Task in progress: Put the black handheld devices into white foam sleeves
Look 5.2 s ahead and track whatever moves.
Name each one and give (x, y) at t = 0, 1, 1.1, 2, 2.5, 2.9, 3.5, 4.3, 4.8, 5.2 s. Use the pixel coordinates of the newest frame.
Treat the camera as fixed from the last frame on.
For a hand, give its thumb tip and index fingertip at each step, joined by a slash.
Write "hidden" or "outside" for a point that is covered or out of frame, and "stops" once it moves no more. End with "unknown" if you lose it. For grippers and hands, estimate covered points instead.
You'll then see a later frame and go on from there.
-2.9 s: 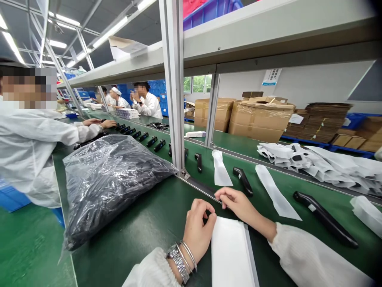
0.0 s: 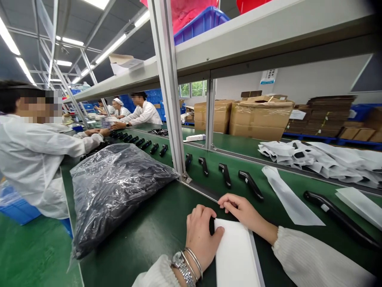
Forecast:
black handheld device: (225, 175) (236, 189) (237, 190) (261, 207) hidden hidden hidden hidden hidden hidden
white foam sleeve: (234, 254) (234, 254) (237, 258) (264, 215) (367, 217) stops
black handheld device: hidden (201, 166) (201, 166) (201, 166) (221, 174) (226, 178) (220, 251) hidden hidden hidden
white foam sleeve: hidden hidden hidden hidden (234, 255) (234, 257) (221, 260) (262, 183) stops
black handheld device: hidden hidden hidden hidden (187, 159) (187, 159) (187, 159) (207, 167) (217, 170) (233, 192)
left hand: (216, 229)/(217, 222) (216, 218)/(218, 228) (216, 221)/(219, 226) (219, 224)/(216, 221) (218, 220)/(218, 230) (221, 223)/(221, 229) (213, 212)/(213, 218) (216, 223)/(216, 229) (217, 221)/(215, 232) (219, 222)/(220, 229)
right hand: (225, 201)/(219, 204) (236, 187)/(242, 173) (235, 190)/(244, 173) (250, 178)/(247, 185) (225, 177)/(226, 171) (226, 180)/(230, 166) (220, 229)/(226, 237) (207, 176)/(206, 168) (220, 179)/(223, 166) (234, 192)/(241, 170)

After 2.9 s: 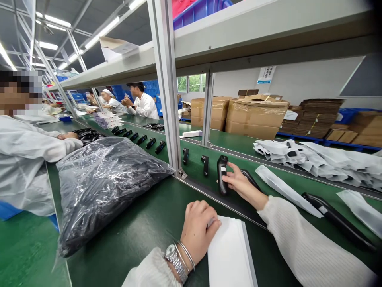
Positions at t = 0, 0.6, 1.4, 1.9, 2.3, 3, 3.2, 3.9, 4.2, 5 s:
black handheld device: (223, 175) (218, 249) hidden hidden hidden hidden hidden hidden hidden hidden
white foam sleeve: (229, 252) (217, 257) (261, 180) stops
black handheld device: (186, 156) (186, 156) (203, 163) (214, 167) (232, 189) (234, 188) (230, 194) (240, 205) hidden hidden
white foam sleeve: hidden hidden hidden (227, 251) (230, 254) (231, 256) (231, 257) (240, 209) (266, 182) (319, 202)
black handheld device: hidden hidden hidden hidden (192, 160) (192, 160) (192, 160) (192, 160) (192, 160) (220, 182)
left hand: (216, 219)/(217, 225) (209, 208)/(209, 215) (211, 219)/(211, 224) (212, 217)/(210, 228) (215, 218)/(216, 225) (213, 219)/(218, 223) (218, 223)/(219, 227) (212, 217)/(209, 218) (213, 217)/(212, 227) (218, 223)/(216, 226)
right hand: (223, 176)/(227, 163) (216, 225)/(222, 233) (203, 172)/(202, 164) (216, 175)/(220, 162) (230, 188)/(238, 167) (232, 186)/(242, 167) (227, 192)/(236, 169) (238, 176)/(237, 182) (252, 158)/(251, 157) (220, 187)/(226, 169)

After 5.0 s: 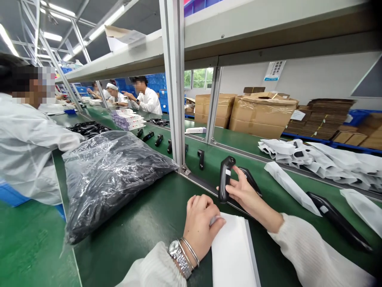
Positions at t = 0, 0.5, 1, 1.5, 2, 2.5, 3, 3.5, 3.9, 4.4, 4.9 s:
black handheld device: (225, 179) (225, 219) (236, 233) hidden hidden hidden hidden hidden hidden hidden hidden
white foam sleeve: (232, 250) (232, 256) (238, 241) (324, 202) stops
black handheld device: hidden (196, 155) (196, 155) (196, 155) (210, 162) (247, 196) (230, 243) (248, 196) hidden hidden hidden
white foam sleeve: hidden hidden hidden hidden (230, 247) (234, 253) (229, 252) (246, 198) (246, 183) stops
black handheld device: hidden hidden hidden hidden hidden hidden (191, 155) (191, 155) (191, 155) (202, 158) (222, 195)
left hand: (221, 220)/(219, 222) (224, 218)/(223, 222) (212, 204)/(211, 211) (215, 215)/(215, 222) (217, 215)/(220, 221) (224, 221)/(223, 223) (216, 207)/(216, 215) (215, 212)/(211, 215) (218, 222)/(214, 226) (224, 218)/(221, 226) (225, 219)/(221, 223)
right hand: (224, 184)/(230, 166) (225, 207)/(215, 200) (229, 198)/(224, 211) (226, 163)/(223, 155) (211, 162)/(210, 160) (229, 201)/(230, 175) (223, 224)/(210, 215) (238, 166)/(239, 173) (221, 161)/(218, 154) (201, 159)/(203, 157) (232, 195)/(240, 167)

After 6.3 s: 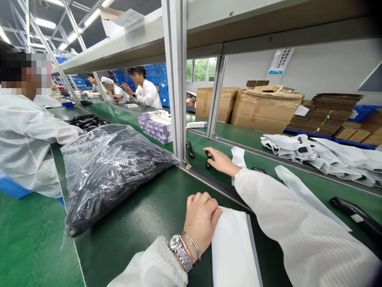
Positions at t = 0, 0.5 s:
right hand: (211, 160)/(205, 150) (193, 157)/(194, 155)

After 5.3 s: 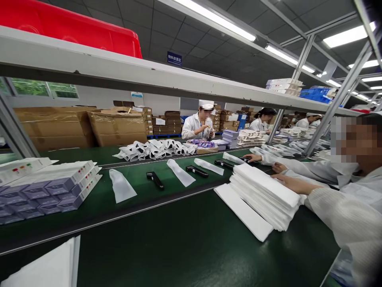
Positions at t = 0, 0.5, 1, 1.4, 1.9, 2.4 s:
bundle of white foam sleeves: (266, 183) (266, 183) (239, 185) (195, 188) (119, 285) outside

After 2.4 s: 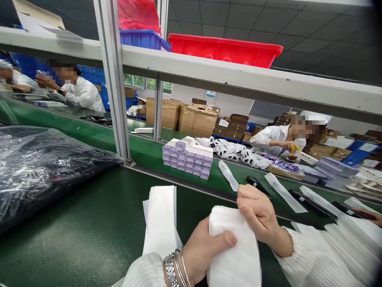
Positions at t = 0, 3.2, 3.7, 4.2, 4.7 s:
bundle of white foam sleeves: (234, 247) (312, 257) (380, 283) (371, 276) (359, 265)
right hand: (242, 203)/(252, 219) outside/(350, 278) outside outside outside/(375, 283)

